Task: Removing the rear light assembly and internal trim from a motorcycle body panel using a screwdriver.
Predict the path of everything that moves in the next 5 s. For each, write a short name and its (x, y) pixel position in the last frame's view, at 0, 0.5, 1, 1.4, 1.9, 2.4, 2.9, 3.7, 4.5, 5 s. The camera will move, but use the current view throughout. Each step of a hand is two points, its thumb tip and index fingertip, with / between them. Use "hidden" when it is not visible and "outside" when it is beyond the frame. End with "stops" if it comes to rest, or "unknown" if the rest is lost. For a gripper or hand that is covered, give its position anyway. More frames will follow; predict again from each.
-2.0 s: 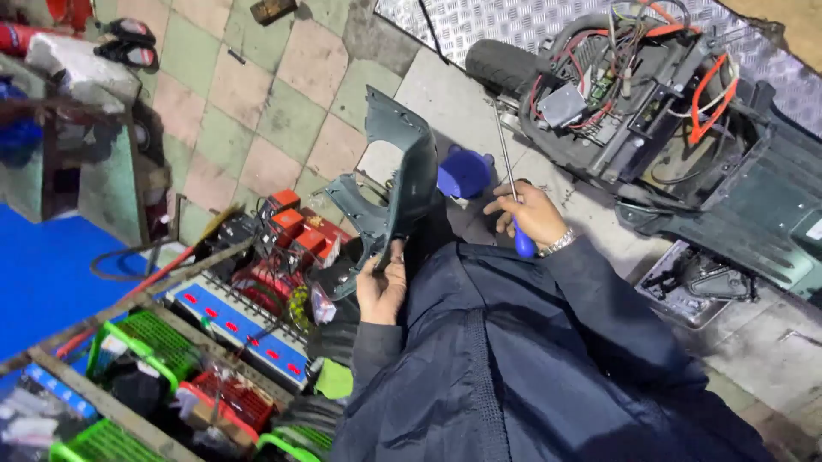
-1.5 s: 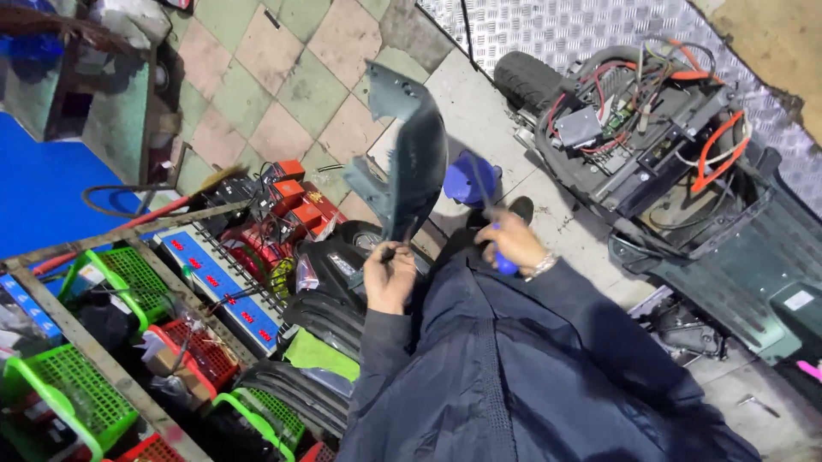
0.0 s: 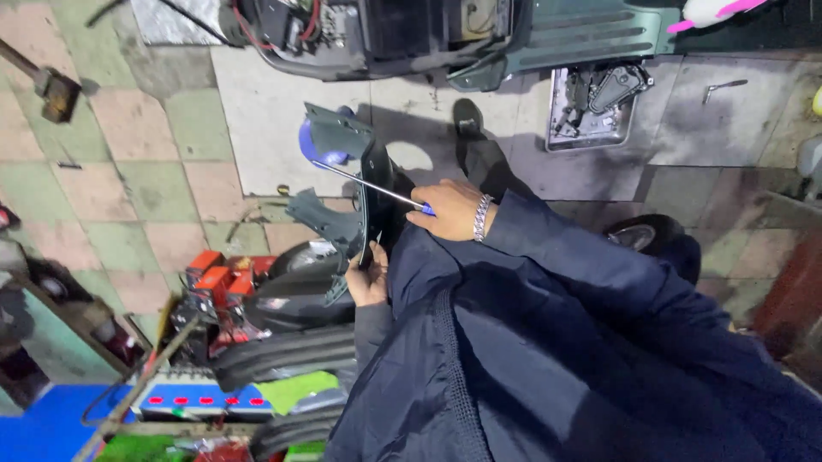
dark green motorcycle body panel: (363, 199) (420, 188) (468, 200) (481, 179) (495, 176) (510, 164) (516, 155) (501, 169) (370, 217) (239, 229)
blue-handled screwdriver: (392, 194) (492, 221) (575, 206) (581, 175) (600, 103) hidden hidden (631, 111) (506, 110) (285, 104)
short black trim strip: hidden hidden hidden hidden hidden hidden hidden (609, 118) (464, 128) (274, 134)
left hand: (365, 251)/(368, 250) (428, 242)/(430, 240) (502, 233)/(502, 234) (510, 205)/(507, 208) (523, 193)/(523, 193) (529, 180)/(519, 183) (553, 180)/(545, 184) (545, 190)/(544, 196) (419, 234)/(423, 236) (276, 249)/(288, 247)
right hand: (409, 217)/(417, 208) (521, 222)/(498, 218) (593, 214)/(608, 214) (591, 174)/(615, 193) (605, 122)/(609, 125) (623, 102)/(624, 103) (613, 101)/(618, 102) (625, 128)/(635, 127) (500, 128)/(513, 128) (274, 122)/(301, 124)

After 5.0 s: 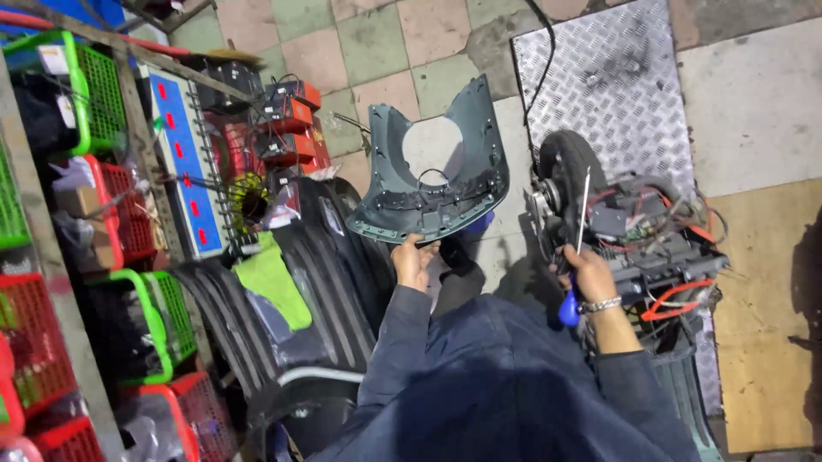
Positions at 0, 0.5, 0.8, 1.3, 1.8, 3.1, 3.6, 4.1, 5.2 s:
dark green motorcycle body panel: (430, 193) (427, 13) outside (424, 23) (421, 51) (424, 26) (427, 65) (448, 51) (453, 48)
blue-handled screwdriver: (578, 250) (550, 54) (513, 11) (499, 25) (501, 44) (502, 25) (512, 46) (519, 62) (487, 86)
short black trim strip: (546, 237) (540, 2) outside (499, 4) (498, 23) (498, 5) hidden hidden (458, 67)
left hand: (423, 233)/(418, 236) (419, 73)/(417, 80) (417, 17)/(413, 23) (410, 76)/(406, 73) (412, 98)/(407, 93) (414, 76)/(417, 82) (425, 91)/(420, 90) (444, 74)/(447, 78) (430, 90)/(429, 87)
right hand: (563, 243)/(559, 259) (540, 47)/(544, 62) outside/(506, 9) (498, 23)/(494, 35) (498, 32)/(497, 45) (500, 0)/(497, 12) unknown

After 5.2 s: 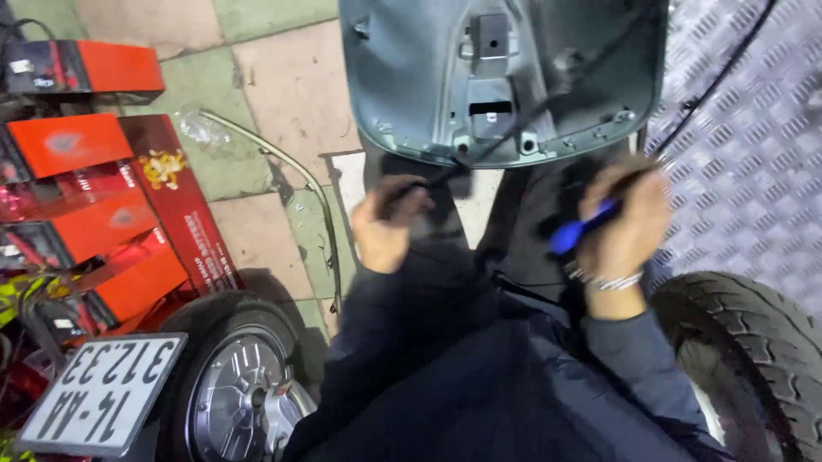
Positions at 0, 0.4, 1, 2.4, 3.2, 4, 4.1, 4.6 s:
dark green motorcycle body panel: (498, 64) (498, 64) (509, 69) (511, 66) (514, 53) (512, 46) stops
blue-handled screwdriver: (597, 216) (670, 112) hidden hidden hidden hidden hidden hidden
short black trim strip: (514, 131) (519, 143) (512, 169) (508, 161) (526, 155) stops
left hand: (421, 191)/(418, 181) (393, 177)/(396, 179) (402, 160)/(397, 157) (415, 143)/(406, 117) (425, 157)/(418, 119) (430, 163)/(421, 124) (431, 162)/(421, 124) (464, 165)/(459, 135)
right hand: (656, 170)/(605, 174) (661, 113)/(674, 97) (642, 143)/(640, 128) (606, 134)/(632, 144) (443, 172)/(440, 123) (474, 172)/(469, 129) stops

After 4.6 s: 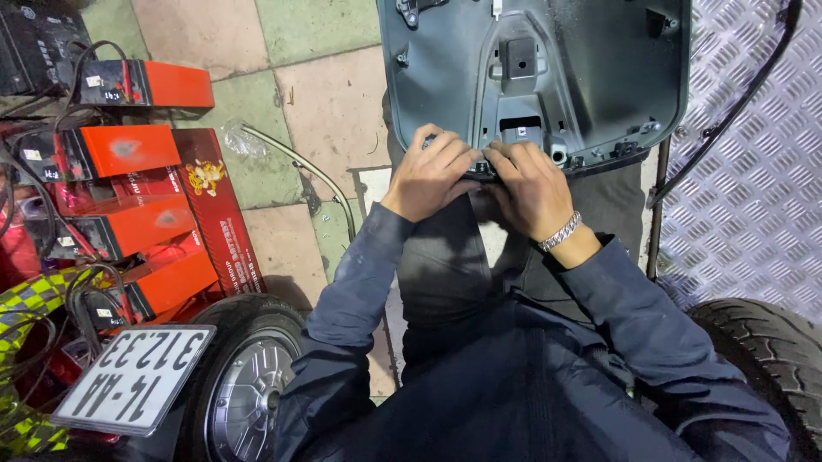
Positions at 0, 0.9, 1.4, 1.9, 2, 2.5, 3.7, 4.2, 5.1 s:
dark green motorcycle body panel: (529, 74) (529, 70) (521, 65) (514, 53) (509, 53) outside stops
short black trim strip: (537, 176) (532, 175) (532, 175) stops
left hand: (482, 184)/(477, 155) (444, 182)/(439, 144) (575, 188)/(566, 140) (594, 172)/(584, 146) (587, 171)/(579, 145) (416, 179)/(401, 172) (329, 219)/(324, 216) (339, 217)/(335, 215) (436, 185)/(428, 216)
right hand: (491, 186)/(486, 152) (441, 177)/(447, 151) (616, 173)/(638, 110) (610, 167)/(622, 131) (603, 167)/(617, 131) (439, 229)/(438, 208) (395, 258)/(392, 251) (403, 263)/(394, 251) (455, 248)/(453, 240)

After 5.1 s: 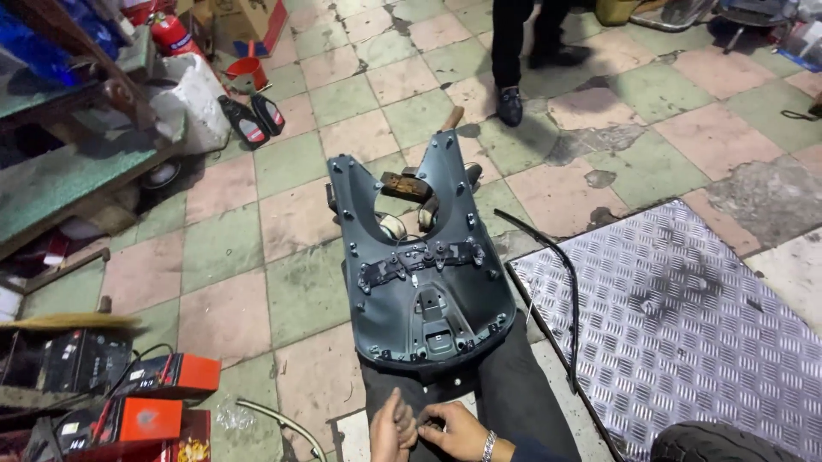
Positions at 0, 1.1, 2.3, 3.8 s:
blue-handled screwdriver: (528, 316) (528, 316) (495, 369) (483, 381)
left hand: (397, 387)/(395, 415) (489, 388)/(501, 397) (421, 324)/(423, 319) (410, 319)/(415, 323)
right hand: (418, 429)/(416, 425) (544, 358)/(544, 353) (529, 402)/(526, 386) (528, 404)/(517, 402)

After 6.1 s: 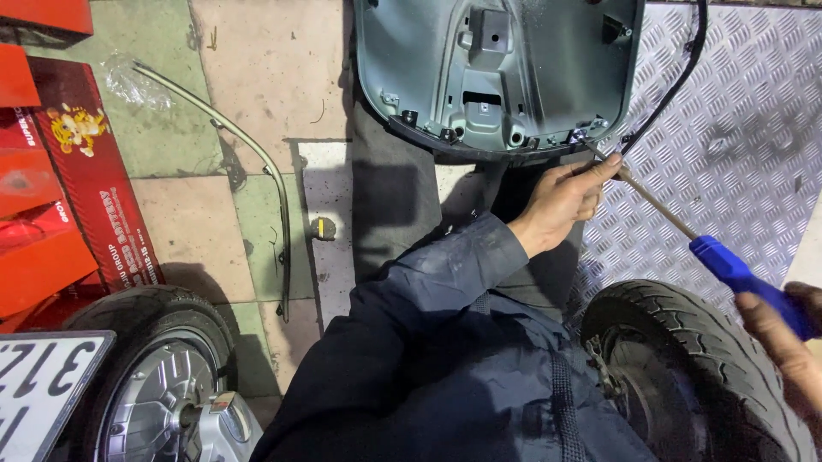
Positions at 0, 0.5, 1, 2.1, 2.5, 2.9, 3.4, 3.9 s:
dark green motorcycle body panel: (495, 64) (495, 56) (490, 58) (489, 42) (488, 48) (488, 54) stops
blue-handled screwdriver: (687, 234) (691, 231) (672, 247) (685, 239) (660, 236) (655, 242) (670, 229) (663, 238)
short black trim strip: (488, 157) (474, 148) (474, 153) (475, 149) (469, 148) stops
left hand: (616, 162)/(621, 175) (561, 127)/(546, 121) (563, 158)/(542, 134) (560, 157)/(538, 135) stops
right hand: (751, 294)/(781, 297) (763, 271)/(774, 281) (705, 342)/(717, 281) (705, 314)/(703, 248) (671, 324)/(721, 273) (669, 319)/(699, 255) (724, 327)/(710, 262) (672, 292)/(705, 263)

